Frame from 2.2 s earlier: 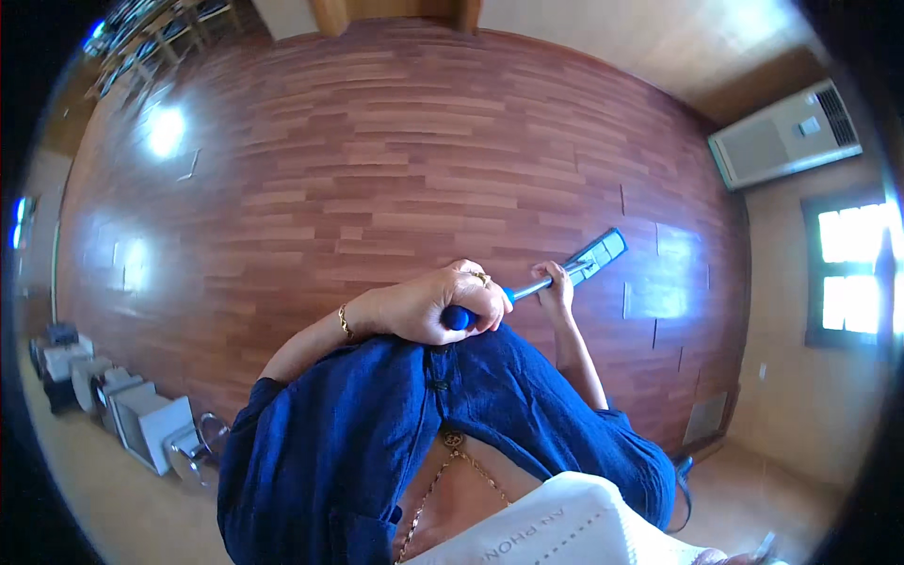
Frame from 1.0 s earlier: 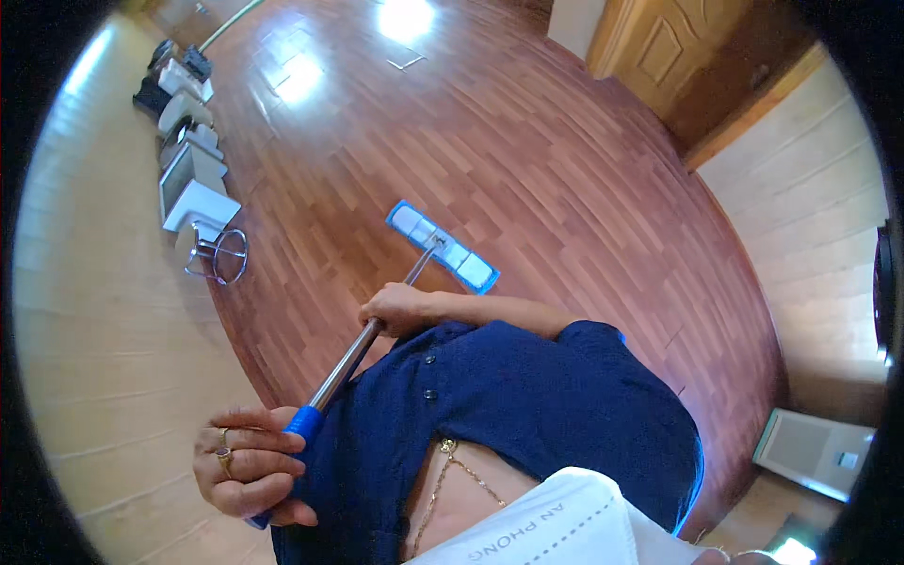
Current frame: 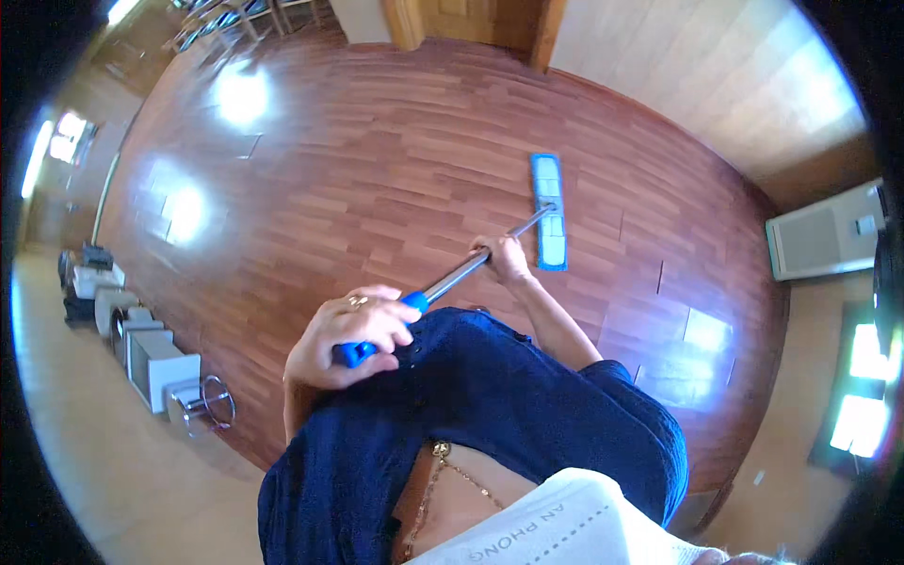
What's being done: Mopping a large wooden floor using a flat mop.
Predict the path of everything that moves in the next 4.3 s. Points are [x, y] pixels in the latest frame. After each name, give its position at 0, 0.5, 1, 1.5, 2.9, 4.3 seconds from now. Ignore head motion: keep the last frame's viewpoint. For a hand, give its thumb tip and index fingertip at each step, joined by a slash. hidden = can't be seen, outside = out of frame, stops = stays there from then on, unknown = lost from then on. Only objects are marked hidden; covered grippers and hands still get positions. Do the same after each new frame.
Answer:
blue flat mop with metal handle: [511, 234] [566, 262] [521, 220] [428, 166] [526, 154] [381, 257]
left hand: [399, 365]/[387, 351] [506, 319]/[507, 311] [499, 310]/[491, 294] [387, 299]/[358, 284] [472, 156]/[467, 147] [622, 320]/[617, 305]
right hand: [478, 256]/[477, 253] [561, 252]/[566, 254] [508, 220]/[512, 213] [404, 218]/[401, 214] [528, 179]/[527, 174] [438, 328]/[430, 335]

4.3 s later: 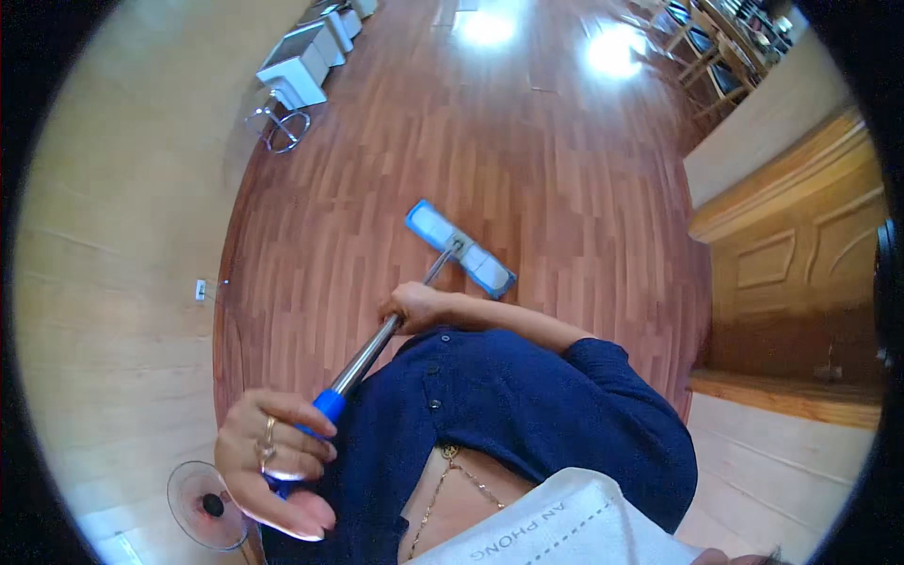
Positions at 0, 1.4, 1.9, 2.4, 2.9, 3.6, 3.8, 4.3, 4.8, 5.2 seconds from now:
blue flat mop with metal handle: [428, 278] [613, 268] [644, 281] [619, 288] [632, 225] [573, 183] [538, 179] [506, 181] [589, 253] [580, 363]
left hand: [335, 523]/[322, 523] [544, 339]/[585, 303] [570, 334]/[613, 321] [600, 351]/[600, 345] [618, 272]/[623, 268] [562, 207]/[565, 199] [530, 202]/[527, 197] [501, 206]/[491, 204] [580, 280]/[575, 267] [566, 375]/[568, 371]
right hand: [397, 333]/[389, 326] [600, 316]/[608, 316] [657, 415]/[672, 411] [618, 485]/[620, 484] [609, 306]/[617, 309] [633, 234]/[631, 240] [614, 218]/[609, 219] [568, 228]/[565, 217] [576, 330]/[581, 316] [504, 458]/[523, 456]

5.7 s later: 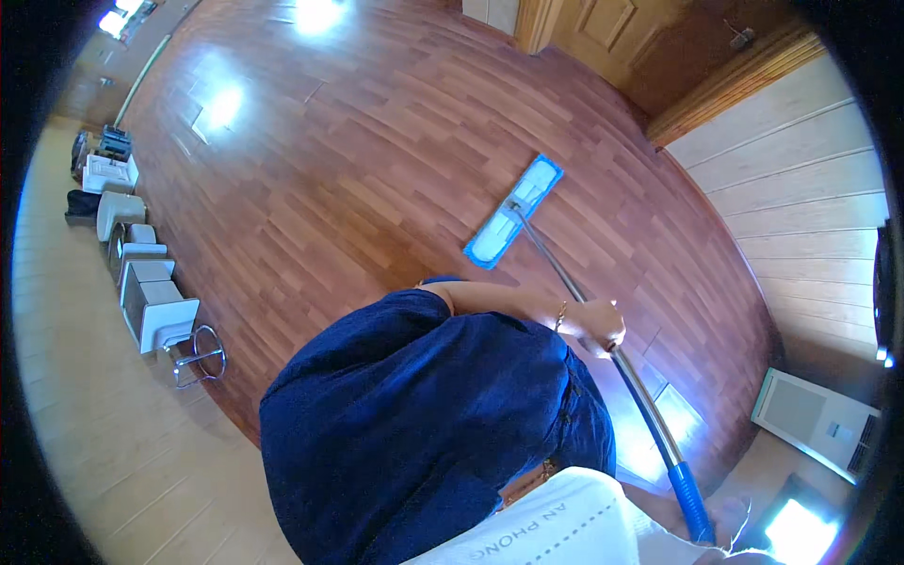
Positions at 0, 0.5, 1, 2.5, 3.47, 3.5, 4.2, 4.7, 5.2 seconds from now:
blue flat mop with metal handle: [579, 298] [521, 269] [384, 238] [427, 332] [462, 403] [458, 401] [342, 369] [335, 400] [329, 435]
left hand: [601, 351]/[597, 343] [521, 267]/[517, 261] [397, 233]/[394, 229] [453, 301]/[436, 307] [520, 412]/[517, 405] [516, 407]/[512, 400] [369, 331]/[361, 333] [355, 362]/[353, 362] [344, 395]/[342, 398]
right hand: [707, 556]/[714, 519] [661, 442]/[657, 411] [437, 343]/[441, 336] [519, 468]/[508, 460] outside outside [402, 476]/[405, 469] [390, 474]/[395, 464] [382, 487]/[378, 482]

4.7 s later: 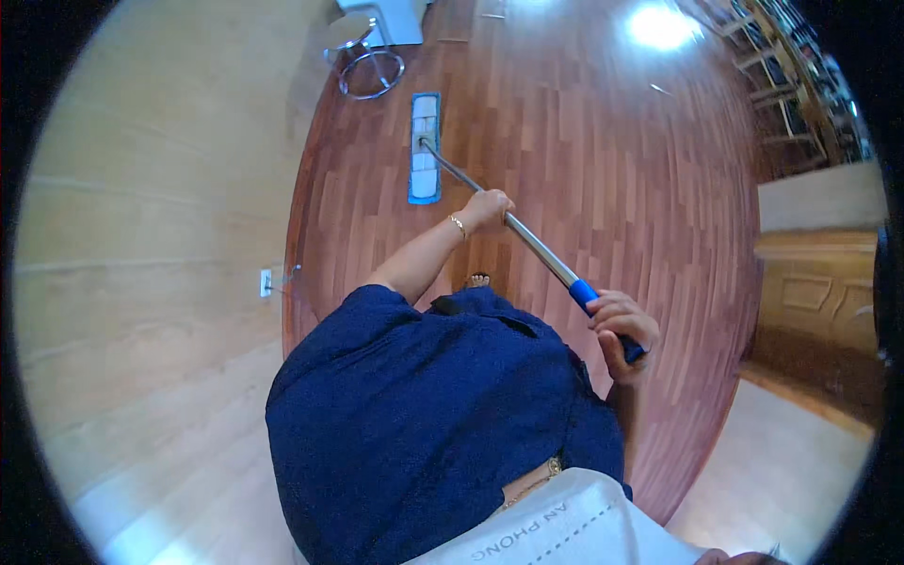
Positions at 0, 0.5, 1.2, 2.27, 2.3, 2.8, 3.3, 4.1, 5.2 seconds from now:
blue flat mop with metal handle: [511, 222] [459, 232] [437, 347] [445, 275] [444, 264] [487, 203] [573, 262] [457, 291] [504, 177]
left hand: [504, 219]/[503, 218] [461, 224]/[454, 224] [444, 322]/[435, 333] [457, 252]/[440, 264] [457, 244]/[441, 256] [496, 199]/[480, 196] [566, 255]/[560, 249] [453, 275]/[446, 278] [503, 171]/[501, 168]
right hand: [601, 329]/[599, 327] [551, 331]/[559, 323] [581, 370]/[574, 362] [553, 382]/[566, 380] [548, 367]/[558, 366] [560, 294]/[562, 294] [666, 423]/[674, 394] [581, 378]/[579, 364] [540, 276]/[548, 268]

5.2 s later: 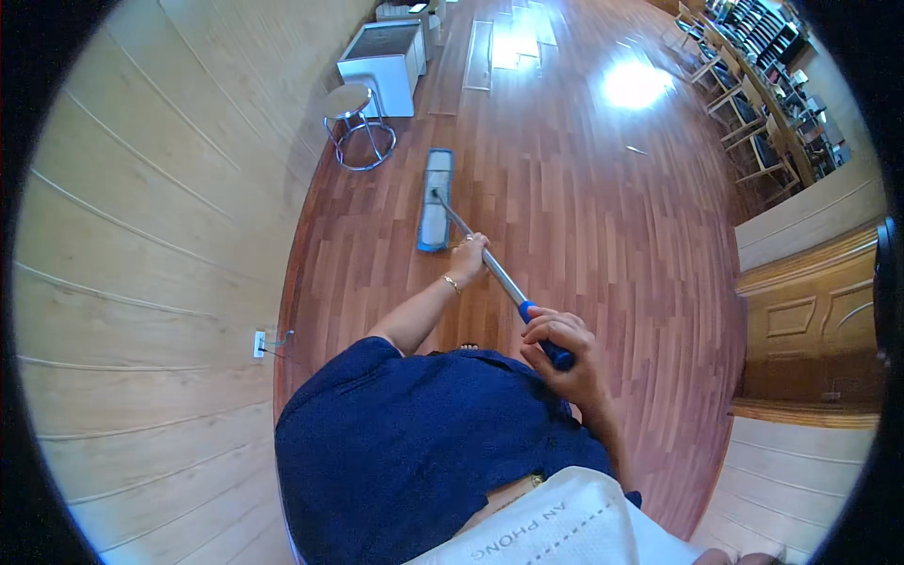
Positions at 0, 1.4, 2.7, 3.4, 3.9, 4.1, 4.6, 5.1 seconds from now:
blue flat mop with metal handle: [489, 258] [474, 257] [515, 505] [520, 517] [567, 428] [559, 380] [570, 329] [612, 435]
left hand: [487, 252]/[485, 249] [389, 335]/[378, 286] [536, 466]/[558, 474] [486, 509]/[501, 514] [484, 512]/[504, 487] [463, 521]/[509, 498] [469, 396]/[547, 365] [592, 420]/[615, 416]
right hand: [524, 351]/[531, 343] [441, 256]/[459, 265] [502, 463]/[492, 478] [516, 486]/[509, 497] [540, 385]/[546, 393] [520, 339]/[530, 345] [529, 310]/[530, 313] [587, 412]/[590, 423]

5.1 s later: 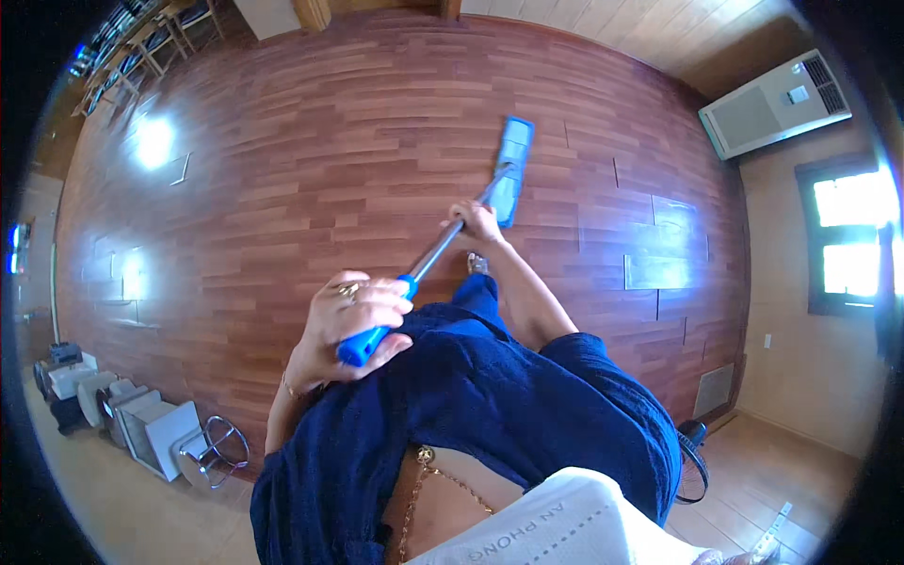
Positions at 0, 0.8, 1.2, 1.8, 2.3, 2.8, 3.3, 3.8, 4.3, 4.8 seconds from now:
blue flat mop with metal handle: [455, 230] [551, 219] [492, 196] [387, 310] [370, 347] [394, 230] [488, 177] [550, 170] [549, 153] [483, 95]
left hand: [409, 342]/[397, 325] [518, 282]/[524, 268] [512, 296]/[508, 281] [538, 435]/[502, 438] [528, 418]/[492, 426] [480, 333]/[454, 333] [475, 259]/[468, 244] [514, 200]/[519, 186] [525, 171]/[523, 163] [489, 108]/[481, 100]
right hand: [442, 230]/[455, 223] [531, 215]/[541, 218] [470, 200]/[479, 191] [379, 325]/[382, 306] [374, 354]/[372, 344] [376, 240]/[380, 231] [475, 185]/[475, 174] [535, 180]/[546, 178] [544, 162]/[547, 158] [472, 107]/[477, 105]

